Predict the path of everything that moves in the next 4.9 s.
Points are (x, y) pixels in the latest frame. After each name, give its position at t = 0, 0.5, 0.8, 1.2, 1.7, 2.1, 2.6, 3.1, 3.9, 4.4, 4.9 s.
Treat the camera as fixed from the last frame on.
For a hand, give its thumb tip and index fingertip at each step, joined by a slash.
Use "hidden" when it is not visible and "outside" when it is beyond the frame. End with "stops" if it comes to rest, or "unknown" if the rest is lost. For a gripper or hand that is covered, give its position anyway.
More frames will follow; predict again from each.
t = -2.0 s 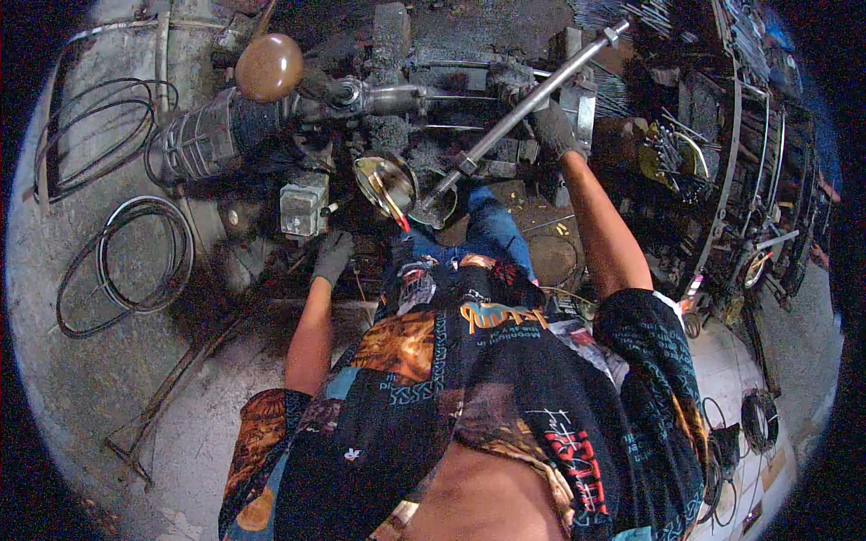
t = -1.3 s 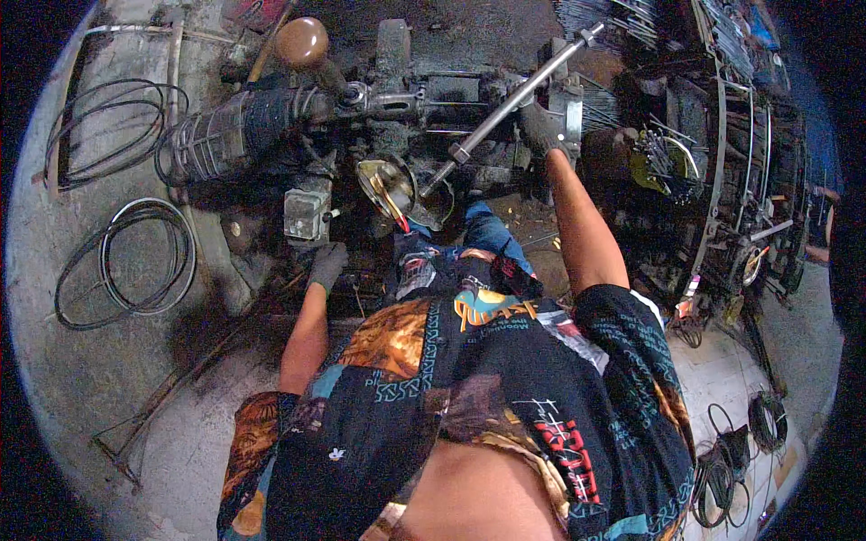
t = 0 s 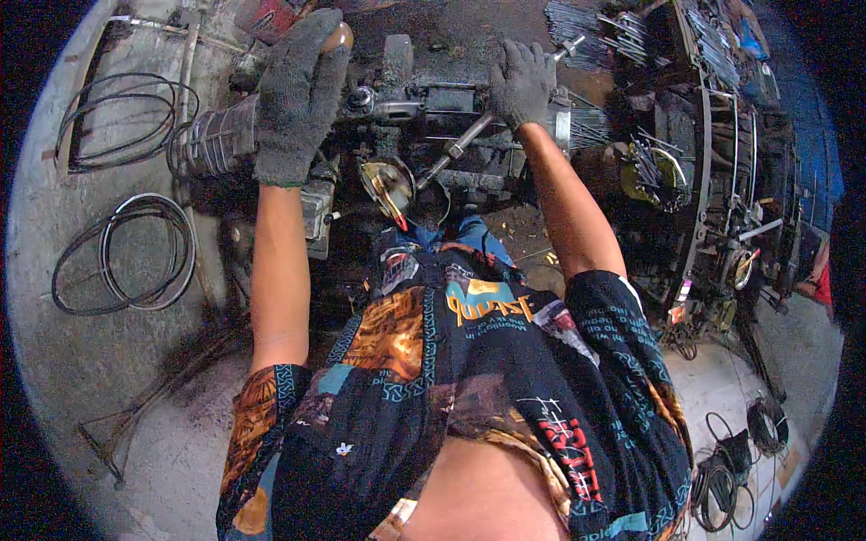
machine lever with brown ball knob: (330, 41) (393, 47) (407, 50) (395, 51) (375, 48) (368, 48) stops
sliding vise with long steel bar handle: (503, 108) (520, 113) (525, 113) (521, 110) (515, 110) stops
left hand: (338, 49)/(331, 23) (385, 58)/(383, 29) (397, 62)/(397, 32) (391, 61)/(388, 32) (374, 62)/(367, 32) (372, 60)/(365, 33) (372, 61)/(365, 31) (371, 63)/(365, 37) stops
right hand: (489, 68)/(504, 43) (514, 75)/(522, 54) (515, 77)/(525, 57) (512, 75)/(520, 61) (503, 78)/(511, 63) (498, 79)/(509, 63) (497, 79)/(507, 64) stops

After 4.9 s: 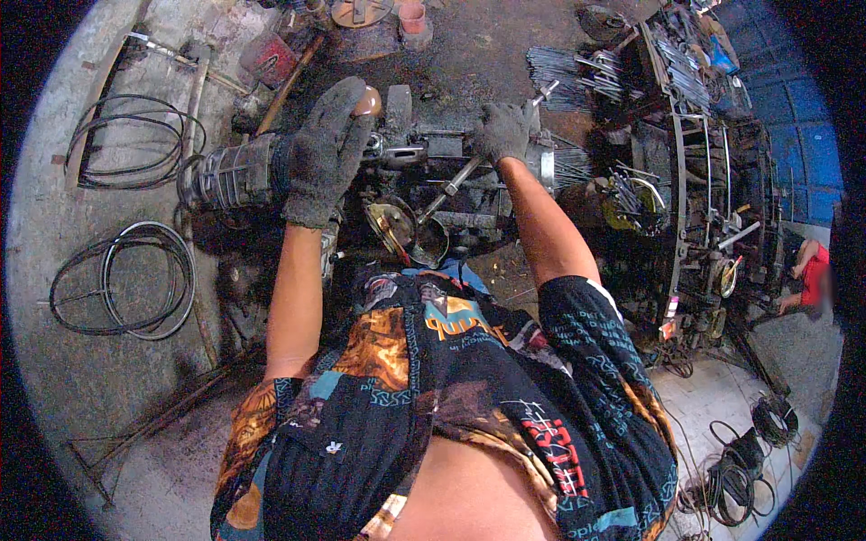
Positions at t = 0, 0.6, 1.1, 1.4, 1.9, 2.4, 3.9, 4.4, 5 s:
machine lever with brown ball knob: (364, 103) (363, 103) (366, 104) (369, 104) (374, 104) (378, 103) (384, 107) (386, 106) hidden

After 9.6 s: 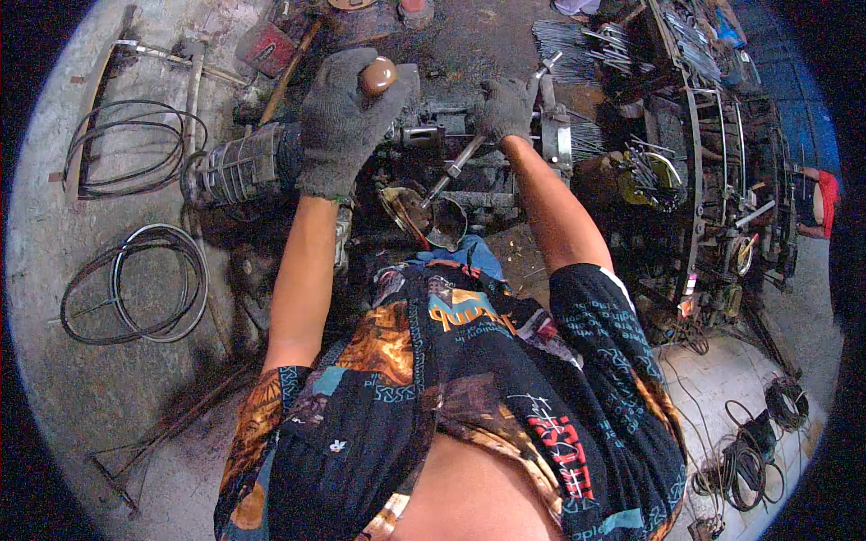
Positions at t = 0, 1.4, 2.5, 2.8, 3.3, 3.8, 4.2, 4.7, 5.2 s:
machine lever with brown ball knob: (376, 76) (236, 108) (371, 198) (369, 196) (366, 192) (365, 187) (350, 183) (321, 193) (319, 195)
sliding vise with long steel bar handle: (494, 124) (481, 124) (482, 126) (481, 127) (483, 122) (486, 120) (480, 119) (466, 121) (468, 122)
left hand: (402, 86)/(372, 53) (241, 91)/(247, 92) (379, 176)/(386, 174) (376, 181)/(384, 171) (364, 176)/(378, 166) (360, 168)/(377, 163) (349, 165)/(361, 159) (303, 180)/(328, 163) (307, 178)/(326, 170)
right hand: (479, 94)/(485, 86) (461, 104)/(473, 87) (463, 99)/(475, 92) (462, 101)/(475, 94) (467, 101)/(475, 91) (471, 96)/(477, 89) (462, 93)/(468, 86) (445, 98)/(456, 93) (448, 98)/(456, 91)

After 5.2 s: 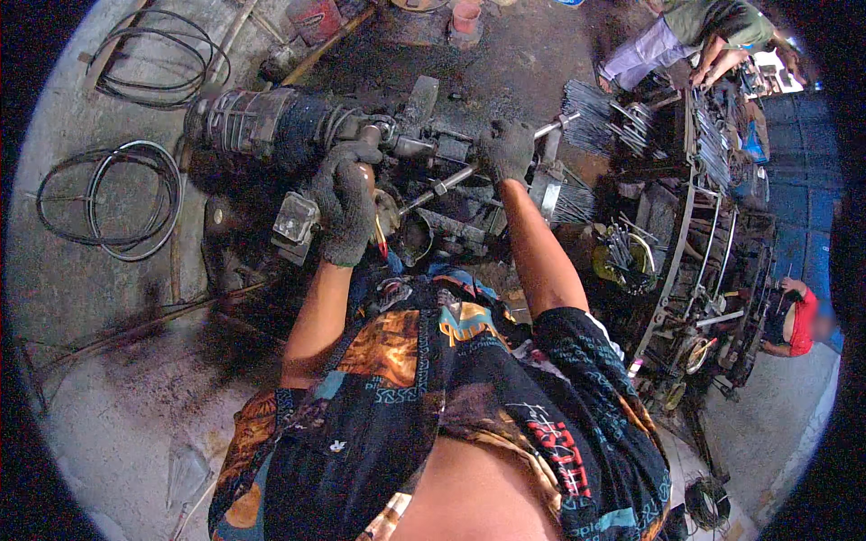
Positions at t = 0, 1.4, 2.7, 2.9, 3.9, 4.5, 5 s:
machine lever with brown ball knob: (357, 177) (342, 169) stops
left hand: (355, 157)/(369, 156) (331, 153)/(348, 142) (332, 150)/(351, 147) (334, 152)/(351, 147) (330, 149)/(347, 145) stops

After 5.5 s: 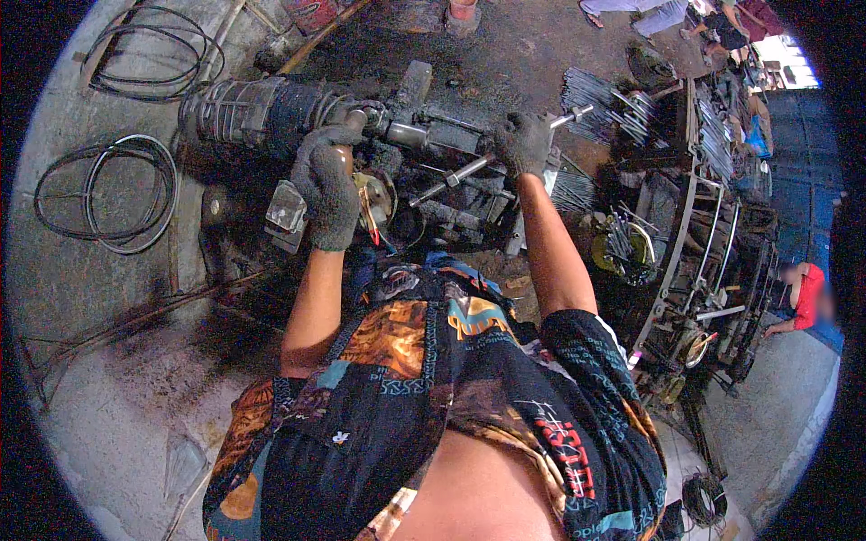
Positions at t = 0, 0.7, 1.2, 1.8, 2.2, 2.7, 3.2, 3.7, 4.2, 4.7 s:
machine lever with brown ball knob: (336, 160) (333, 163) (332, 169) (241, 82) (278, 22) (273, 22) (355, 37) (354, 110) (342, 92) (342, 92)
sliding vise with long steel bar handle: (507, 151) (512, 154) (515, 160) (514, 165) (515, 179) (509, 183) (517, 167) (521, 169) (519, 166) (521, 181)
left hand: (326, 143)/(347, 137) (322, 146)/(347, 138) (337, 156)/(347, 146) (265, 58)/(262, 73) outside/(298, 5) (291, 18)/(289, 13) (389, 21)/(394, 34) (387, 96)/(386, 88) (300, 113)/(310, 91) (344, 230)/(341, 210)
right hand: (501, 129)/(509, 120) (505, 132)/(516, 121) (507, 131)/(517, 124) (502, 128)/(517, 125) (507, 134)/(519, 128) (492, 146)/(513, 130) (508, 137)/(520, 124) (518, 141)/(533, 127) (526, 140)/(543, 127) (530, 266)/(533, 257)

